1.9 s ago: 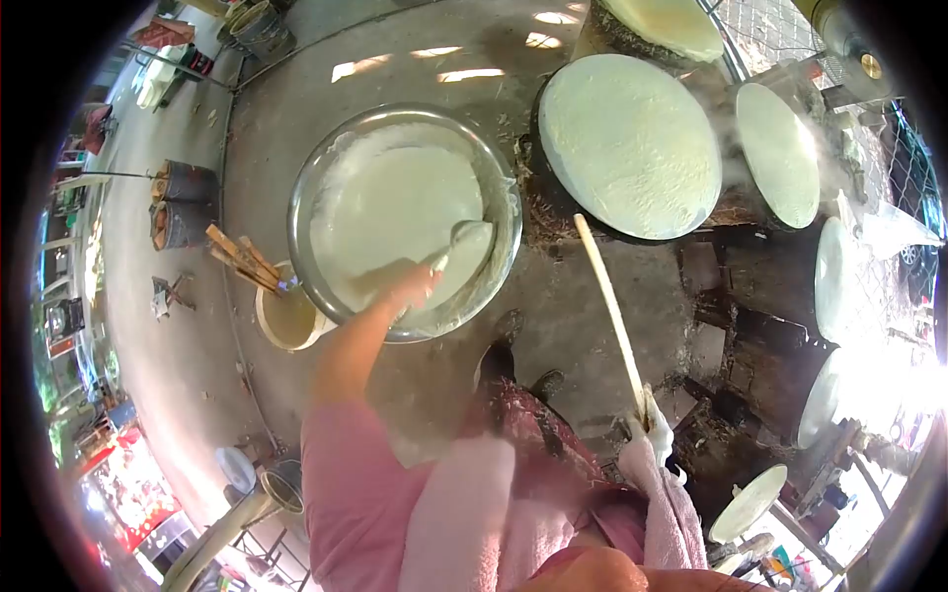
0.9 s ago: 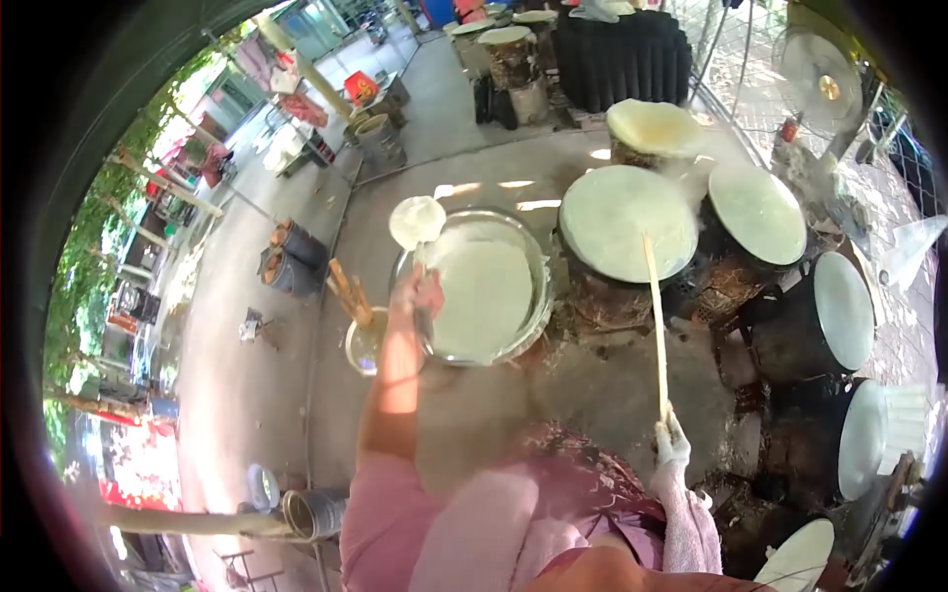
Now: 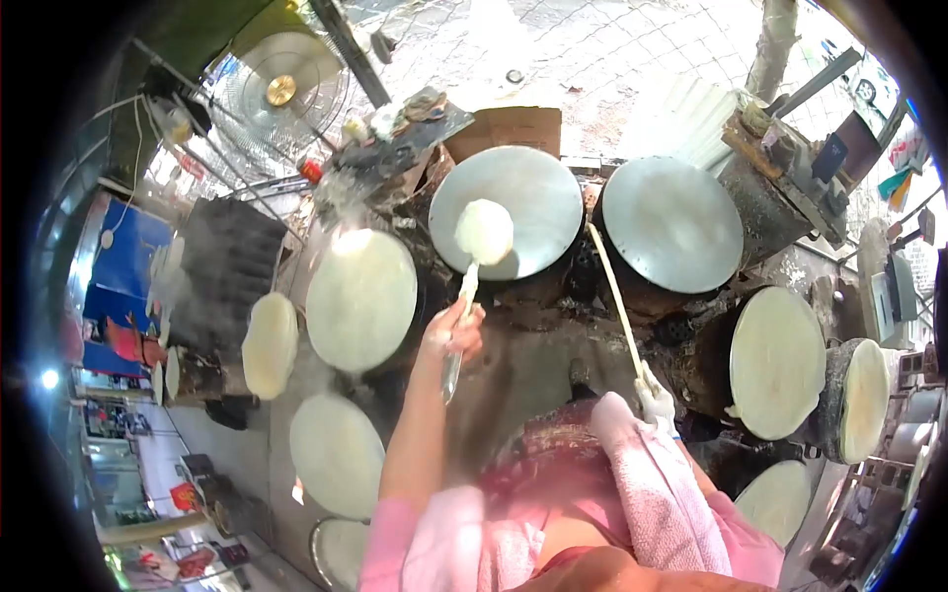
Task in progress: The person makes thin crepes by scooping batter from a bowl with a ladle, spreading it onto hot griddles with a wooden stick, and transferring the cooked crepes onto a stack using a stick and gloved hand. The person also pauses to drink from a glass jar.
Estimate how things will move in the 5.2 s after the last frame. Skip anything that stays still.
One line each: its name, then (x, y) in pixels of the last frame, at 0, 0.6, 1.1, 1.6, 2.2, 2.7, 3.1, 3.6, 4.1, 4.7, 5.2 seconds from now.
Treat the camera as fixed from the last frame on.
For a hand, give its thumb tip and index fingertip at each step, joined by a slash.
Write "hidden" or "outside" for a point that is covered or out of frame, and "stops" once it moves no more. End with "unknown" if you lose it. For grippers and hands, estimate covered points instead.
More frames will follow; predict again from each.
metal ladle: (472, 274) (493, 174) (410, 198) (388, 222) (393, 240) (399, 254) (404, 263) (408, 245) (443, 276) (363, 261) (361, 281)
wooden spreading stick: (616, 300) (561, 188) (512, 186) (490, 184) (508, 167) (499, 189) (499, 191) (498, 201) (510, 227) (446, 243) (474, 235)
left hand: (459, 297)/(477, 317) (504, 193)/(499, 200) (416, 234)/(417, 244) (401, 258)/(401, 267) (417, 270)/(418, 278) (424, 281)/(427, 290) (427, 291)/(430, 300) (423, 272)/(418, 284) (439, 309)/(431, 312) (371, 307)/(370, 316) (377, 324)/(379, 331)
right hand: (638, 384)/(646, 366) (572, 246)/(588, 237) (524, 227)/(523, 240) (534, 222)/(540, 229) (564, 192)/(561, 199) (561, 193)/(556, 198) (558, 185)/(555, 193) (569, 182)/(563, 188) (582, 215)/(577, 221) (453, 279)/(464, 288) (508, 286)/(521, 294)

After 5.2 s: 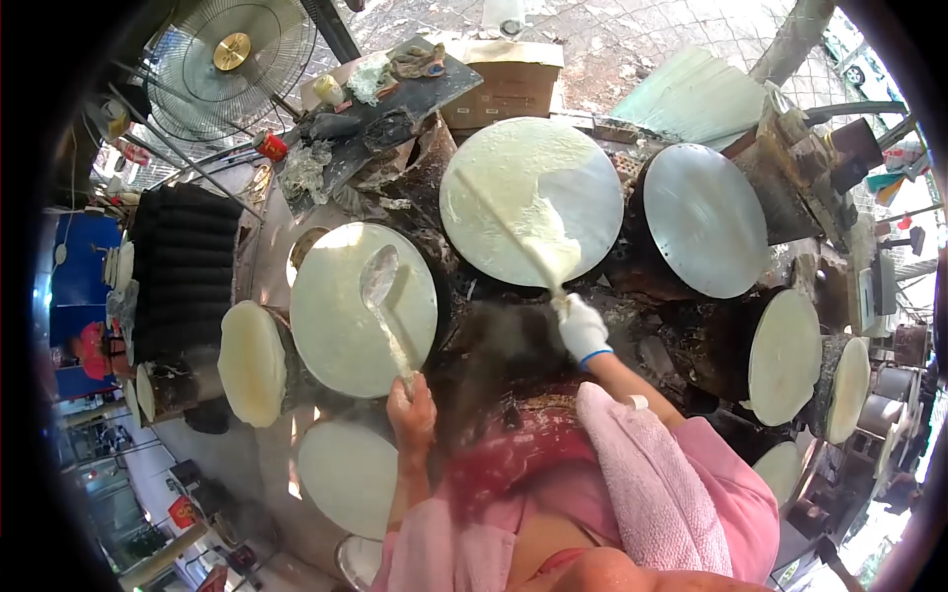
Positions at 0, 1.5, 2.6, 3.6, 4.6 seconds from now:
metal ladle: (385, 318) (502, 267) (526, 209) (749, 184) (689, 165)
wooden spreading stick: (511, 237) (630, 205) (565, 245) (771, 244) (740, 210)
left hand: (419, 374)/(422, 381) (534, 329)/(533, 338) (530, 237)/(530, 247) (738, 196)/(737, 214) (686, 203)/(682, 210)
right hand: (558, 302)/(569, 307) (647, 262)/(640, 254) (574, 312)/(568, 302) (757, 319)/(758, 308) (740, 267)/(738, 262)

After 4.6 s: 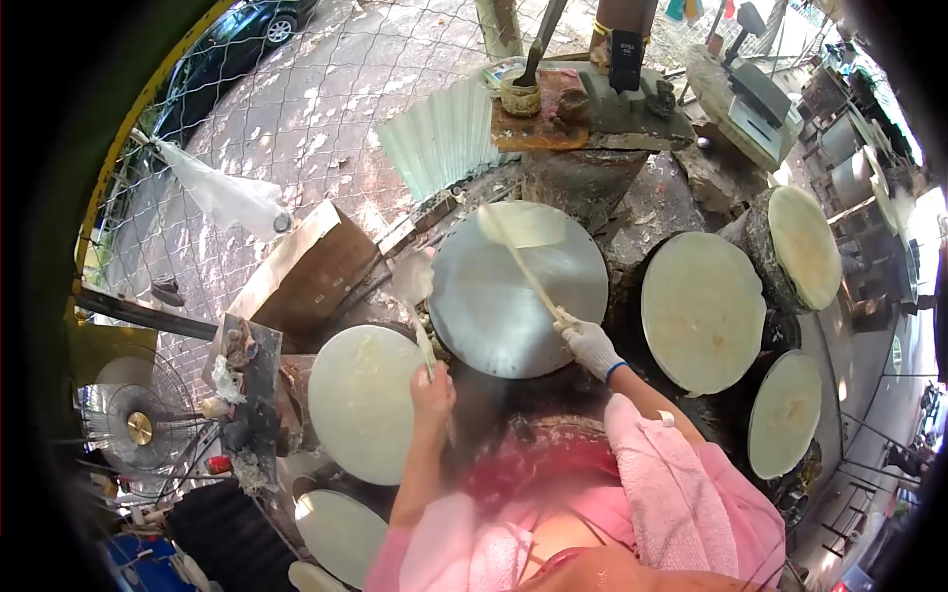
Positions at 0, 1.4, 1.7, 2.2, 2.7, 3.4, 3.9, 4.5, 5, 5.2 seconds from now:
metal ladle: (419, 323) (408, 404) (410, 409) (439, 348) (502, 398) (378, 429) (423, 424) (473, 392) (522, 346) (531, 334)
wooden spreading stick: (524, 266) (506, 247) (515, 277) (517, 255) (577, 317) (540, 337) (541, 348) (561, 274) (510, 226) (597, 279)
left hand: (442, 362)/(444, 371) (446, 433)/(453, 440) (447, 444)/(453, 452) (458, 386)/(449, 392) (504, 449)/(495, 450) (407, 477)/(409, 484) (461, 468)/(463, 473) (508, 447)/(507, 450) (547, 404)/(545, 408) (547, 370)/(549, 378)
right hand: (563, 326)/(563, 314) (579, 260)/(569, 251) (588, 269)/(577, 261) (591, 260)/(583, 252) (633, 361)/(618, 354) (538, 386)/(536, 394) (570, 385)/(579, 385) (616, 325)/(622, 306) (580, 274)/(576, 245) (621, 333)/(619, 320)

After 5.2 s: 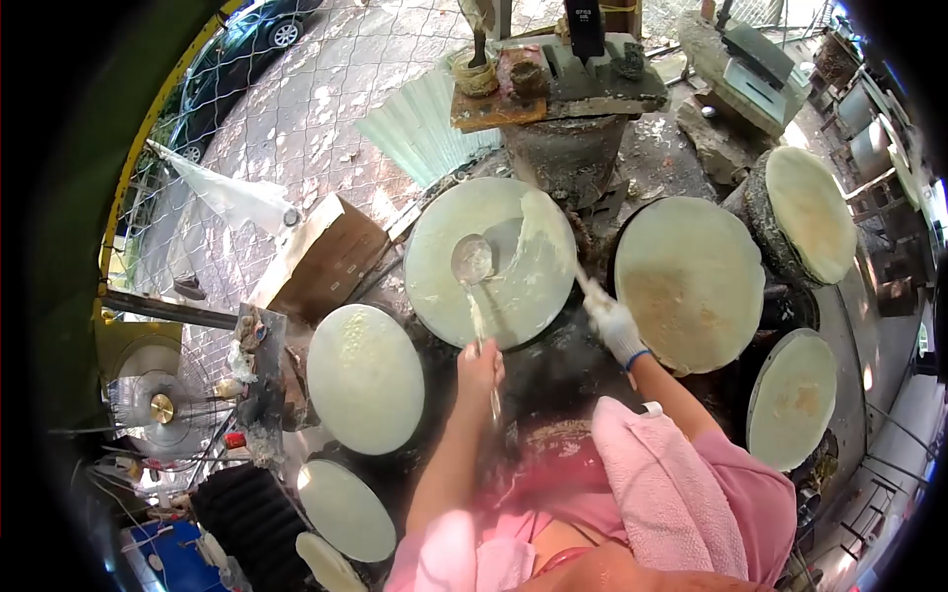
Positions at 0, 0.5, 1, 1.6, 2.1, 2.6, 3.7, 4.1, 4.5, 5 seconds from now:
metal ladle: (476, 303) (464, 311) (450, 297) (445, 318) (406, 326) (520, 334) (686, 344) (767, 406) (758, 411) (615, 410)
wooden spreading stick: (560, 249) (548, 276) (545, 281) (511, 325) (518, 323) (760, 246) (877, 444) (828, 465) (843, 428) (934, 313)
cooked crepe with ragged edge: (689, 284) (689, 284) (689, 284) (689, 284) (689, 284) (684, 283) (806, 380) (777, 394) (779, 395) (854, 361)
left hand: (493, 339)/(496, 348) (478, 330)/(485, 339) (466, 312)/(472, 321) (463, 330)/(463, 335) (397, 364)/(401, 368) (483, 370)/(510, 378) (649, 372)/(670, 384) (739, 441)/(751, 450) (728, 446)/(742, 454) (592, 444)/(613, 447)
right hand: (586, 304)/(588, 291) (601, 328)/(597, 315) (594, 323)/(593, 307) (543, 379)/(547, 362) (538, 386)/(542, 368) (760, 324)/(779, 307) (839, 454)/(845, 448) (802, 474)/(804, 475) (812, 454)/(827, 458) (912, 362)/(923, 343)

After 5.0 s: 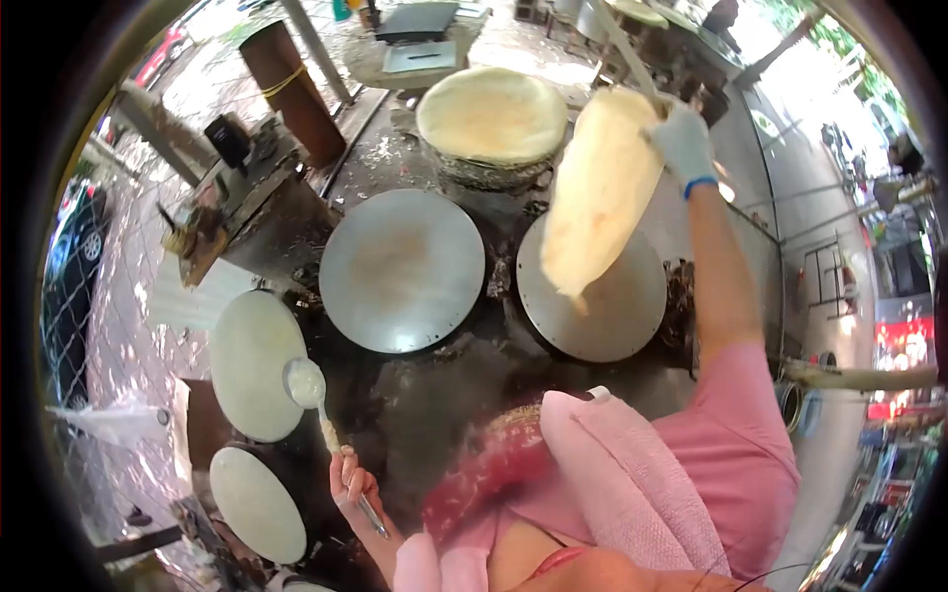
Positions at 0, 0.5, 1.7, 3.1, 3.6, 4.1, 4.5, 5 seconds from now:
metal ladle: (323, 422) (383, 515) outside outside outside (443, 339) (420, 238) (319, 244)
wooden spreading stick: (628, 56) (427, 145) outside outside (544, 478) (538, 277) (471, 242) (445, 240)
cooked crepe with ragged edge: (600, 192) (497, 96) (489, 118) stops
left hand: (328, 457)/(342, 451) (412, 546)/(419, 531) outside outside outside (445, 363)/(471, 372) (430, 244)/(439, 255) (334, 288)/(325, 282)
right hand: (649, 124)/(650, 95) (472, 119)/(455, 109) (598, 568)/(575, 571) (621, 544)/(603, 541) (624, 474)/(612, 456) (596, 345)/(591, 326) (503, 299)/(511, 278) (469, 297)/(482, 281)

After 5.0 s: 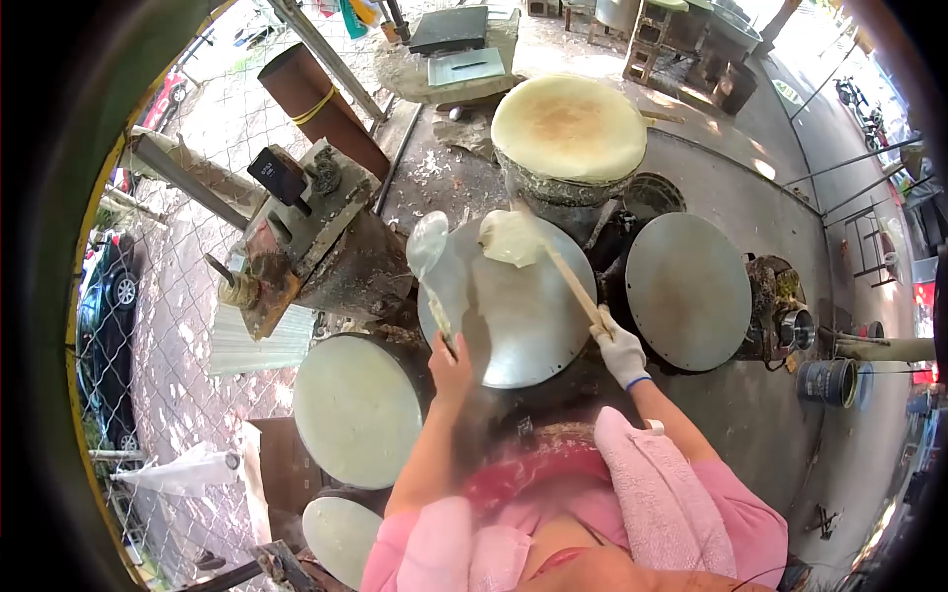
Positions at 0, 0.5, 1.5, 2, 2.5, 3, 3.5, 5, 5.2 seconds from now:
metal ladle: (432, 289) (399, 347) (414, 382) (414, 392) (418, 396) (417, 386) (473, 400) (453, 453) (467, 440)
wooden spreading stick: (563, 269) (531, 260) (513, 270) (511, 240) (501, 269) (513, 311) (535, 332) (559, 343) (554, 290)
left hand: (459, 335)/(445, 328) (435, 390)/(437, 394) (457, 412)/(461, 417) (458, 418)/(463, 423) (460, 422)/(465, 430) (450, 414)/(448, 425) (487, 443)/(479, 449) (500, 487)/(503, 489) (516, 480)/(517, 483)
right hand: (596, 326)/(603, 308) (583, 313)/(577, 305) (586, 287)/(577, 277) (582, 253)/(570, 245) (568, 262)/(558, 262) (587, 287)/(577, 288) (610, 309)/(597, 309) (601, 374)/(611, 370) (603, 331)/(607, 335)

